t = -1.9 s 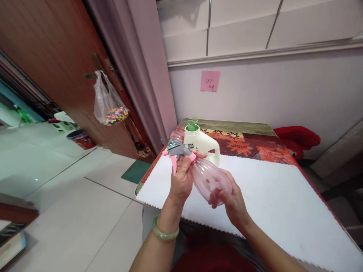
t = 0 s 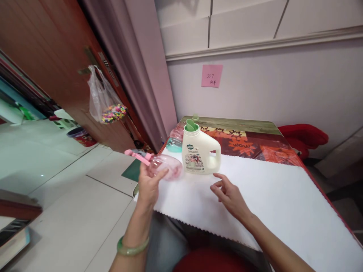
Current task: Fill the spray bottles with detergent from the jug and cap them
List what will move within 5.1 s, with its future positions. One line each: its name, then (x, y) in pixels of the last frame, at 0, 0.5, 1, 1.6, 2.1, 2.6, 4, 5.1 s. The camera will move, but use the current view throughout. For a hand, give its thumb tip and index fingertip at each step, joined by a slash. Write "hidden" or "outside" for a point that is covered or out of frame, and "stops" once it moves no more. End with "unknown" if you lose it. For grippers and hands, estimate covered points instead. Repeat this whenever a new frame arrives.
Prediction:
translucent pink spray bottle body: (168, 168) (180, 168) (207, 183) (258, 155) (259, 149) (262, 145) (245, 152) hidden
grey and pink trigger spray head: (140, 155) (157, 148) (174, 163) (257, 125) (257, 124) (256, 122) (238, 133) hidden
left hand: (168, 169)/(153, 156) (180, 172)/(167, 154) (191, 166)/(191, 159) (235, 182)/(233, 162) (214, 193)/(217, 187) (214, 193)/(217, 187) (213, 196)/(215, 186) (208, 203)/(212, 191)
right hand: (212, 186)/(212, 177) (225, 190)/(225, 181) (205, 201)/(219, 172) (261, 165)/(262, 151) (267, 149)/(260, 145) (270, 145)/(263, 138) (257, 151)/(248, 149) unknown

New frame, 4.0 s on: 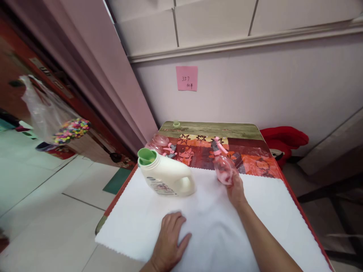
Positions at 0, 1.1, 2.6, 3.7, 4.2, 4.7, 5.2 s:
translucent pink spray bottle body: (224, 169) hidden (220, 167) (177, 161) (182, 160) stops
grey and pink trigger spray head: (217, 146) hidden (216, 144) (180, 144) (188, 149) stops
white detergent jug with green spout: (165, 176) (165, 176) (129, 190) (126, 191) (124, 190) stops
left hand: (186, 232)/(187, 221) (180, 242)/(184, 227) (109, 197)/(108, 192) (122, 213)/(108, 208) unknown

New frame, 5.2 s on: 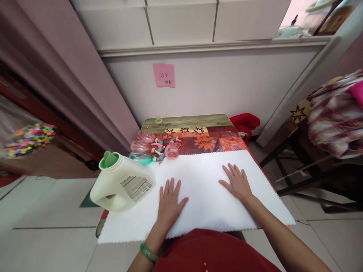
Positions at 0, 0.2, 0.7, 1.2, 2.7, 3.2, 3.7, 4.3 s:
left hand: (184, 196)/(181, 181) (183, 194)/(176, 179) (177, 158)/(177, 145) (179, 165)/(180, 152) (184, 125)/(194, 146) (184, 124)/(193, 144) (192, 169)/(189, 172) (184, 176)/(184, 178)
right hand: (221, 180)/(223, 167) (221, 180)/(224, 167) (222, 180)/(225, 168) (222, 180)/(225, 168) (207, 121)/(203, 145) (201, 121)/(200, 143) (201, 159)/(203, 164) (202, 174)/(205, 176)

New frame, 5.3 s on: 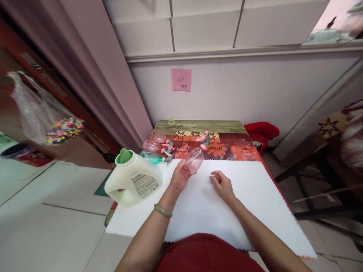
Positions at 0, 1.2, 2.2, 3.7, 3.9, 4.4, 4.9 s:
translucent pink spray bottle body: (194, 160) (205, 178) (204, 176) (201, 162) stops
grey and pink trigger spray head: (205, 139) (216, 152) (218, 159) (235, 177) stops
left hand: (186, 159)/(189, 158) (208, 189)/(202, 168) (215, 187)/(204, 165) (207, 168)/(196, 153) (205, 173)/(192, 156) (122, 192)/(86, 195) (125, 183)/(122, 185)
right hand: (212, 176)/(212, 175) (206, 157)/(204, 162) (205, 159)/(206, 166) (234, 177)/(241, 184) (239, 179)/(246, 180) (224, 185)/(225, 188) (221, 197)/(223, 202)

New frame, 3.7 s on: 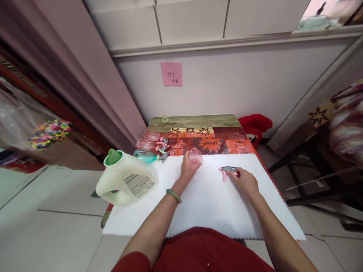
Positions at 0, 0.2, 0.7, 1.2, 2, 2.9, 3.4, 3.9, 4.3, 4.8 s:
white detergent jug with green spout: (126, 180) (126, 180) (126, 180) (129, 177) (150, 180) (146, 182) (144, 178) (143, 174) (144, 171) (145, 171)
left hand: (201, 164)/(190, 150) (199, 169)/(186, 152) (113, 194)/(75, 201) (118, 185)/(114, 187) (131, 184)/(127, 187) (145, 200)/(140, 187) (143, 194)/(133, 181) (142, 189)/(128, 173) (142, 188)/(128, 171) (143, 186)/(129, 169)
right hand: (228, 171)/(235, 177) (232, 172)/(240, 173) (218, 180)/(219, 182) (215, 191)/(217, 196) (177, 171)/(178, 157) (174, 163)/(176, 158) (181, 158)/(179, 155) (184, 155)/(180, 152) stops

